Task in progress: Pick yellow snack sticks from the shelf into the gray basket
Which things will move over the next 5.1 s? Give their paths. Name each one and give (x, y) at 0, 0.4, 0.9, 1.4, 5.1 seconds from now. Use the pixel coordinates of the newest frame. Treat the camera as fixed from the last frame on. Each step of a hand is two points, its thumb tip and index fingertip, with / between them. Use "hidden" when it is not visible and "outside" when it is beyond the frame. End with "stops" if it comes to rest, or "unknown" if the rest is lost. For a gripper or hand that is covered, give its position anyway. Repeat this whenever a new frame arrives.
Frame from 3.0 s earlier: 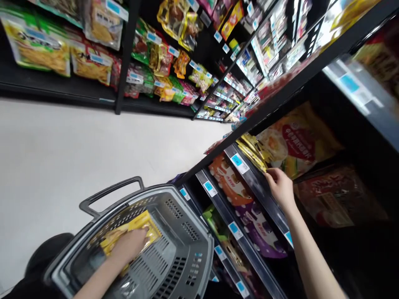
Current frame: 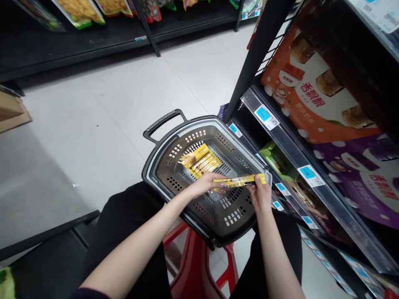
yellow snack stick: (240, 180) (241, 180) (241, 172) (238, 175) hidden
left hand: (227, 187)/(232, 181) (226, 184)/(231, 175) (219, 171)/(222, 169) (220, 169)/(211, 182) unknown
right hand: (256, 174)/(254, 176) (265, 174)/(258, 175) (258, 176)/(257, 175) (261, 174)/(259, 178) outside

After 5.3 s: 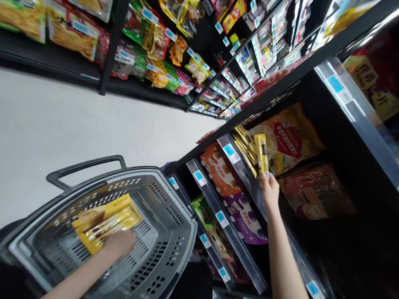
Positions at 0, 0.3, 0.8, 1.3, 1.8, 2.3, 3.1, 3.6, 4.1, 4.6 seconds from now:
yellow snack stick: (262, 156) (212, 211) (164, 227) (169, 240) (172, 242) (176, 239) (173, 242) (177, 238) stops
left hand: (136, 249)/(134, 247) (160, 232)/(162, 233) (168, 236)/(163, 241) (167, 257)/(167, 256) (165, 260)/(169, 258) (167, 250)/(161, 253) (161, 261)/(157, 261) (167, 250)/(168, 253) (169, 244)/(168, 241) (166, 245)/(165, 247)
right hand: (263, 174)/(259, 178) (208, 232)/(206, 225) (160, 242)/(161, 249) (167, 239)/(167, 239) (192, 224)/(189, 229) (192, 226)/(191, 224) (187, 227)/(188, 224) (190, 227)/(191, 229) (191, 225)/(192, 223) (192, 225)/(191, 229)

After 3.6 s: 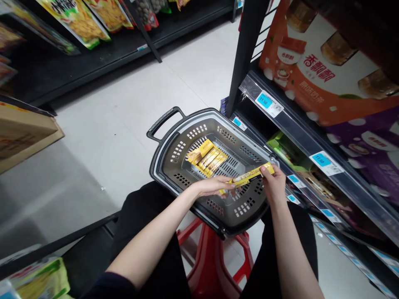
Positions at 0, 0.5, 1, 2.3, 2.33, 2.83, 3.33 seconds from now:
left hand: (236, 189)/(241, 189) (236, 184)/(238, 178) (236, 183)/(238, 182) (236, 192)/(239, 197) (237, 186)/(240, 195) (236, 195)/(235, 188) (238, 191)/(237, 194)
right hand: (261, 168)/(263, 169) (263, 166)/(265, 162) (264, 165)/(265, 169) (268, 166)/(268, 170) (270, 166)/(269, 170) (264, 166)/(264, 161) (262, 166)/(265, 162)

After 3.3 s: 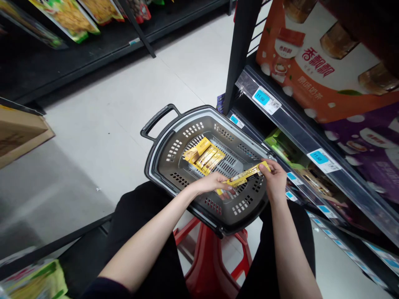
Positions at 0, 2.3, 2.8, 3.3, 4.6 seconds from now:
left hand: (235, 191)/(234, 193) (210, 183)/(213, 178) (202, 175)/(206, 174) (206, 177)/(209, 176) (239, 190)/(238, 187)

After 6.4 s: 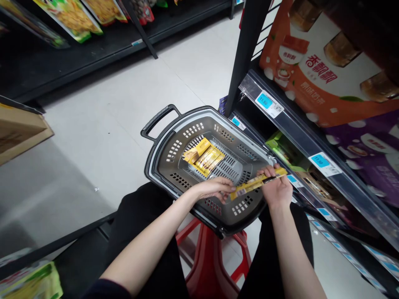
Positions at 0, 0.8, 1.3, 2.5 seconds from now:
left hand: (236, 190)/(233, 193) (237, 203)/(235, 203) (237, 204)/(235, 203) (238, 194)/(237, 188)
right hand: (286, 167)/(280, 169) (280, 165)/(267, 161) (281, 164)/(267, 160) (284, 167)/(275, 170)

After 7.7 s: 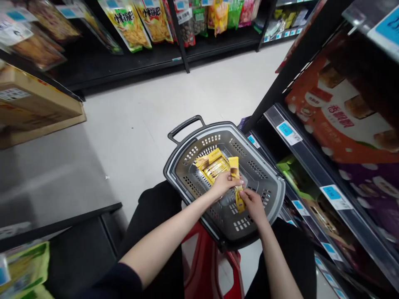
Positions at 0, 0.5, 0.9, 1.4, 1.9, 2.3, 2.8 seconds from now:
yellow snack stick: (237, 184) (238, 186) (240, 192) (239, 196) (263, 195) (254, 186) (255, 195)
left hand: (245, 182)/(242, 178) (243, 177)/(243, 178) (247, 183)/(247, 183) (239, 173)/(239, 173) (243, 207)/(246, 201) (249, 204)/(247, 204) (246, 215)/(245, 210)
right hand: (240, 192)/(236, 196) (233, 193)/(232, 194) (235, 196)/(233, 195) (233, 201)/(233, 204) (270, 190)/(275, 187) (245, 193)/(249, 187) (266, 183)/(265, 182)

